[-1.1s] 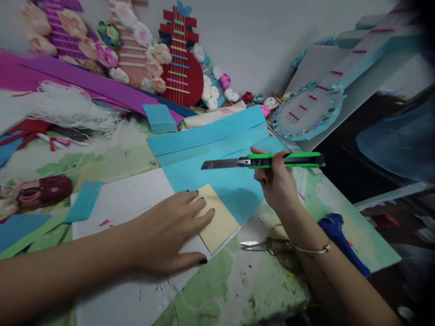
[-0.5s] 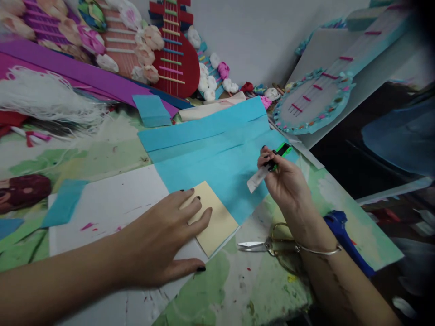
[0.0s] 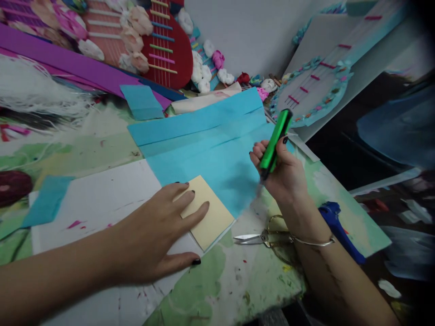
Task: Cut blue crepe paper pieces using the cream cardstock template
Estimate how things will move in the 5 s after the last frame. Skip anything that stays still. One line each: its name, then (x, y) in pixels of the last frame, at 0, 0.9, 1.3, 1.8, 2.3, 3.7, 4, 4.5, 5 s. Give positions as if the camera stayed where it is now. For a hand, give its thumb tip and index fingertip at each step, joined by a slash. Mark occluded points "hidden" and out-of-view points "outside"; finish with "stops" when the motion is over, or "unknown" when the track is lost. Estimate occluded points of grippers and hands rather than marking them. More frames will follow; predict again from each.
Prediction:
green utility knife: (275, 143) (288, 148) (286, 149) (283, 149) (267, 158) (261, 167) (260, 174) (249, 185) (248, 189)
left hand: (195, 253)/(210, 209) (196, 252)/(211, 210) (194, 254)/(211, 210) (197, 254)/(211, 209) (196, 253)/(218, 215) (195, 249)/(218, 215) (194, 252)/(218, 215) (193, 254)/(215, 206) (194, 256)/(215, 205)
right hand: (278, 135)/(270, 143) (311, 125)/(284, 155) (312, 131)/(277, 158) (298, 130)/(279, 152) (253, 149)/(258, 157) (251, 151)/(231, 150) (220, 174)/(225, 170) (216, 175)/(210, 166) (215, 183)/(210, 172)

